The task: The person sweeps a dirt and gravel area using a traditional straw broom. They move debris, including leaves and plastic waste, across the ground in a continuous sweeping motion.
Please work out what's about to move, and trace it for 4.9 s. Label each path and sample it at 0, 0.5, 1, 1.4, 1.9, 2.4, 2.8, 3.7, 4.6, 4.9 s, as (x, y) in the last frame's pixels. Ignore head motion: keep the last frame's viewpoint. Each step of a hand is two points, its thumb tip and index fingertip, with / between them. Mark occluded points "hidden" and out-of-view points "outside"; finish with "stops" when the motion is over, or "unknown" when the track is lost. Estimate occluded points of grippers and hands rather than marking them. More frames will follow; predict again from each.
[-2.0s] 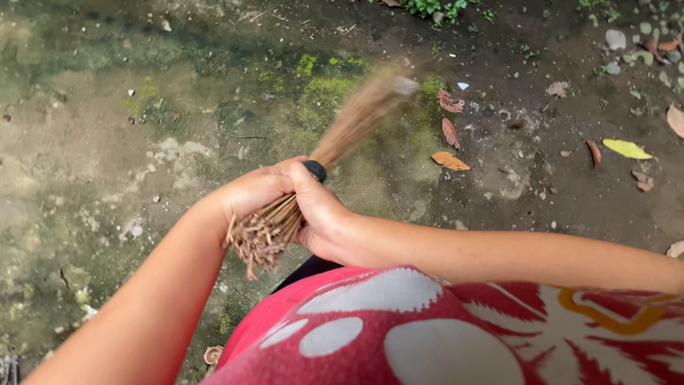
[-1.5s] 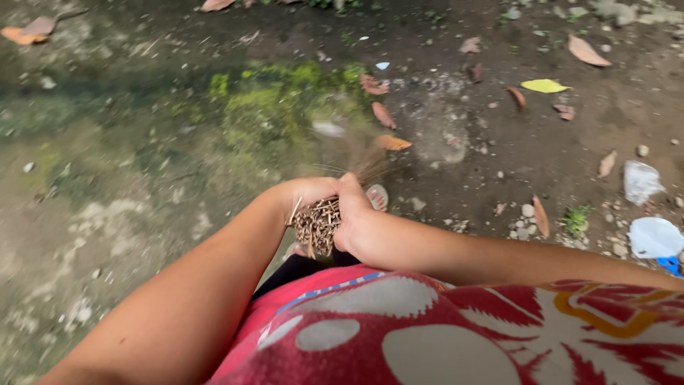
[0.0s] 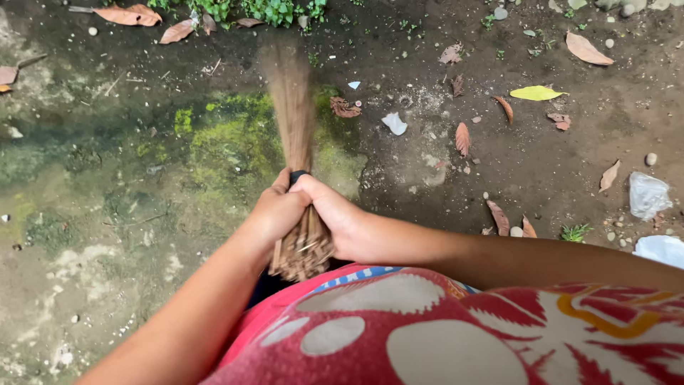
straw broom with black band: (298, 166) (385, 114) (244, 54) (302, 88) (239, 70) (374, 81) (363, 126) (428, 132) (168, 39) (53, 8)
small white scrap: (394, 124) (490, 107) (540, 167) stops
crumpled reddish-brown leaf: (344, 107) (344, 107) (344, 107) (344, 107) (344, 107) (437, 8) (478, 67) stops
left hand: (305, 194)/(297, 169) (352, 140)/(373, 119) (255, 88)/(259, 73) (304, 104)/(319, 119) (259, 99)/(246, 88) (362, 112)/(371, 92) (384, 147)/(363, 132) (446, 154)/(433, 146) (175, 69)/(183, 58) (65, 31)/(77, 27)
right hand: (292, 186)/(281, 202) (345, 110)/(314, 117) (240, 63)/(222, 80) (292, 76)/(271, 81) (243, 82)/(224, 101) (362, 88)/(339, 97) (379, 134)/(362, 148) (440, 143)/(422, 155) (160, 56)/(161, 78) (57, 28)/(55, 48)

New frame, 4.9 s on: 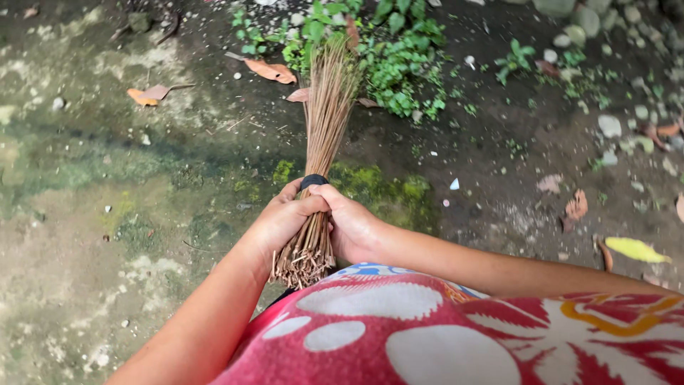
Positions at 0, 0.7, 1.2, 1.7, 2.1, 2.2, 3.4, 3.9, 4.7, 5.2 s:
straw broom with black band: (316, 171) (189, 56) (229, 61) (160, 15) (226, 52) (204, 34) (170, 55) (211, 36) (274, 70) (253, 50)
large orange-brown leaf: (270, 71) (270, 71) outside (289, 8) (327, 28) (316, 29) (642, 311) stops
pinkish dry leaf: (300, 95) (300, 95) (246, 5) outside outside outside outside outside (388, 78) (570, 258)
left hand: (325, 200)/(323, 183) (207, 74)/(203, 72) (217, 75)/(235, 77) (139, 32)/(164, 21) (194, 65)/(224, 52) (169, 46)/(208, 35) (166, 77)/(180, 73) (168, 40)/(217, 43) (240, 81)/(275, 68) (255, 69)/(257, 72)
right hand: (315, 189)/(300, 197) (269, 87)/(264, 116) (242, 65)/(238, 86) (234, 72)/(230, 89) (239, 76)/(236, 93) (237, 77)/(233, 94) (253, 78)/(250, 95) (251, 97)/(250, 100) (259, 105)/(259, 102) (304, 118)/(297, 125)

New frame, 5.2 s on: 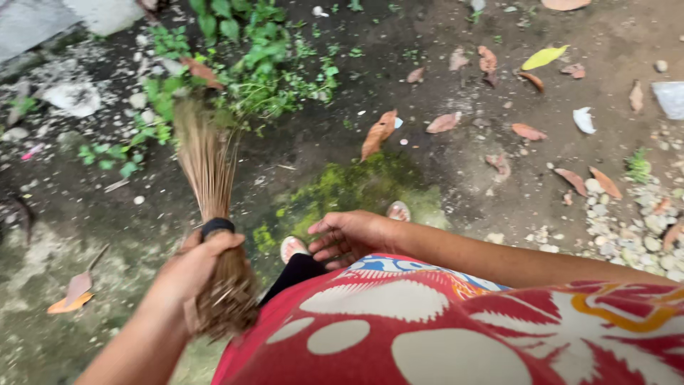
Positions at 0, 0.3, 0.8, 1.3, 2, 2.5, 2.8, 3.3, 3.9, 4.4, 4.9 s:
straw broom with black band: (216, 216) (415, 170) (473, 104) (551, 92) (520, 11) outside outside outside outside outside outside
left hand: (240, 232)/(233, 226) (424, 184)/(424, 186) (480, 137)/(466, 116) (521, 108)/(526, 100) (519, 26)/(520, 42) outside outside outside outside outside outside
right hand: (317, 226)/(309, 233) (417, 162)/(391, 198) (490, 120)/(462, 147) (546, 83)/(513, 89) outside/(494, 2) outside outside outside outside outside outside

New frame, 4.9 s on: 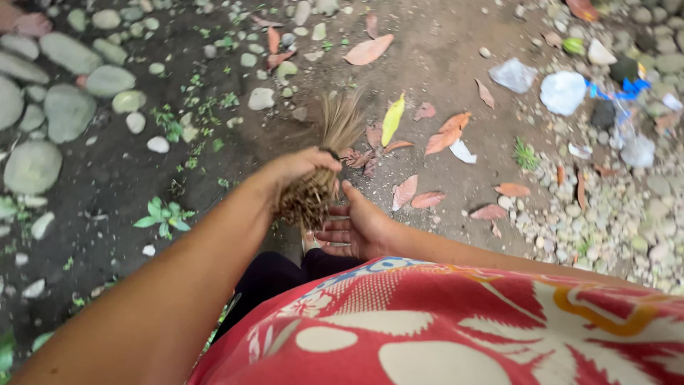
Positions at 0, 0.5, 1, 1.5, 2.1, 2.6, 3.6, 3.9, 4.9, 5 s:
straw broom with black band: (326, 155) (283, 126) (281, 69) (206, 146) (272, 128) (290, 147) (411, 153) (491, 141) (589, 179) (606, 208)
small white scrap: (462, 152) (462, 152) (462, 152) (462, 152) (462, 152) (462, 152) (462, 152) (585, 68) (514, 50) (514, 50)
large orange-brown leaf: (448, 133) (448, 133) (448, 133) (448, 133) (448, 133) (448, 133) (448, 133) (563, 67) (455, 56) (455, 56)
pinkish dry leaf: (404, 192) (404, 192) (404, 192) (404, 192) (404, 192) (404, 192) (469, 185) hidden hidden hidden
left hand: (334, 165)/(334, 167) (313, 131)/(313, 145) (261, 81)/(266, 105) (201, 145)/(192, 147) (242, 145)/(249, 141) (274, 148)/(260, 151) (396, 146)/(384, 152) (481, 165)/(487, 154) (584, 200)/(580, 188) (597, 218)/(593, 213)
right hand: (345, 186)/(326, 212) (348, 167)/(314, 188) (305, 127)/(276, 128) (275, 208)/(243, 205) (286, 221)/(257, 211) (288, 265)/(261, 249) (412, 250)/(382, 234) (476, 271)/(445, 253) (550, 220)/(527, 200) (549, 219)/(525, 200)

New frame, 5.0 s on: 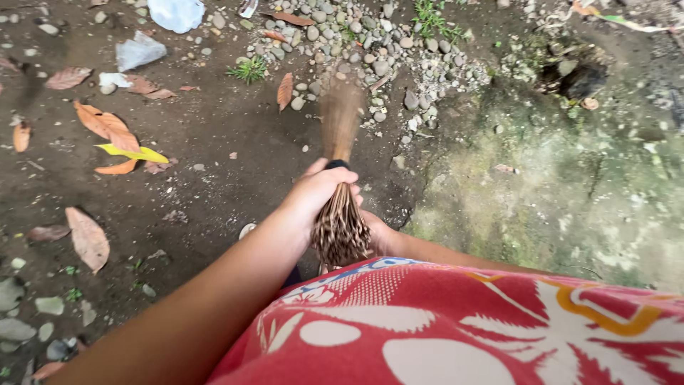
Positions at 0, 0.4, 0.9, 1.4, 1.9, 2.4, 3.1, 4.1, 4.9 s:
straw broom with black band: (338, 158) (206, 132) (239, 86) (165, 3) outside outside outside outside outside
small white scrap: (114, 80) (114, 80) (114, 80) (53, 48) (10, 89) stops
clear crumpled plastic bag: (140, 51) (140, 51) (140, 51) (140, 51) outside (58, 12) stops
pale blue-white plastic piece: (176, 13) (176, 13) (176, 13) (176, 13) (176, 13) (176, 13) outside outside outside
left hand: (348, 176)/(340, 166) (215, 135)/(213, 134) (248, 91)/(250, 89) (199, 17)/(185, 6) outside/(215, 3) outside outside outside outside
right hand: (340, 202)/(316, 217) (321, 185)/(299, 203) (268, 132)/(245, 147) (299, 35)/(283, 55) outside/(306, 6) outside outside outside outside

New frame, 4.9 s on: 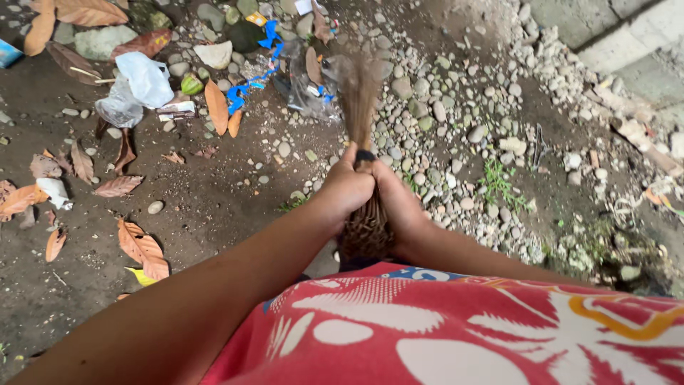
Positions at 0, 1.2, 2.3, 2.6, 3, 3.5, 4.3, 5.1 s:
straw broom with black band: (363, 152) (403, 34) outside (181, 17) (187, 22) outside outside outside
clear crumpled plastic bag: (118, 108) (118, 108) (118, 108) (86, 66) outside stops
pale blue-white plastic piece: (144, 78) (144, 78) (144, 78) outside hidden hidden hidden hidden
bright blue plastic strip: (242, 93) (242, 93) outside outside outside hidden hidden outside
small dark child's shoe: (286, 88) (306, 76) (270, 82) (270, 82) (270, 82) (270, 82) (270, 82) hidden
small green fruit husk: (191, 84) (191, 84) (191, 84) (191, 84) (191, 84) (191, 84) (191, 84) outside
left hand: (368, 167)/(351, 142) (410, 39)/(400, 41) (273, 24)/(246, 19) (212, 36)/(181, 27) (203, 43)/(193, 30) (175, 9)/outside (128, 12)/(88, 3) outside
right hand: (366, 163)/(345, 175) (409, 24)/(407, 46) (261, 9)/(256, 20) (194, 21)/(183, 31) (186, 39)/(184, 48) outside (106, 14)/(92, 6) outside

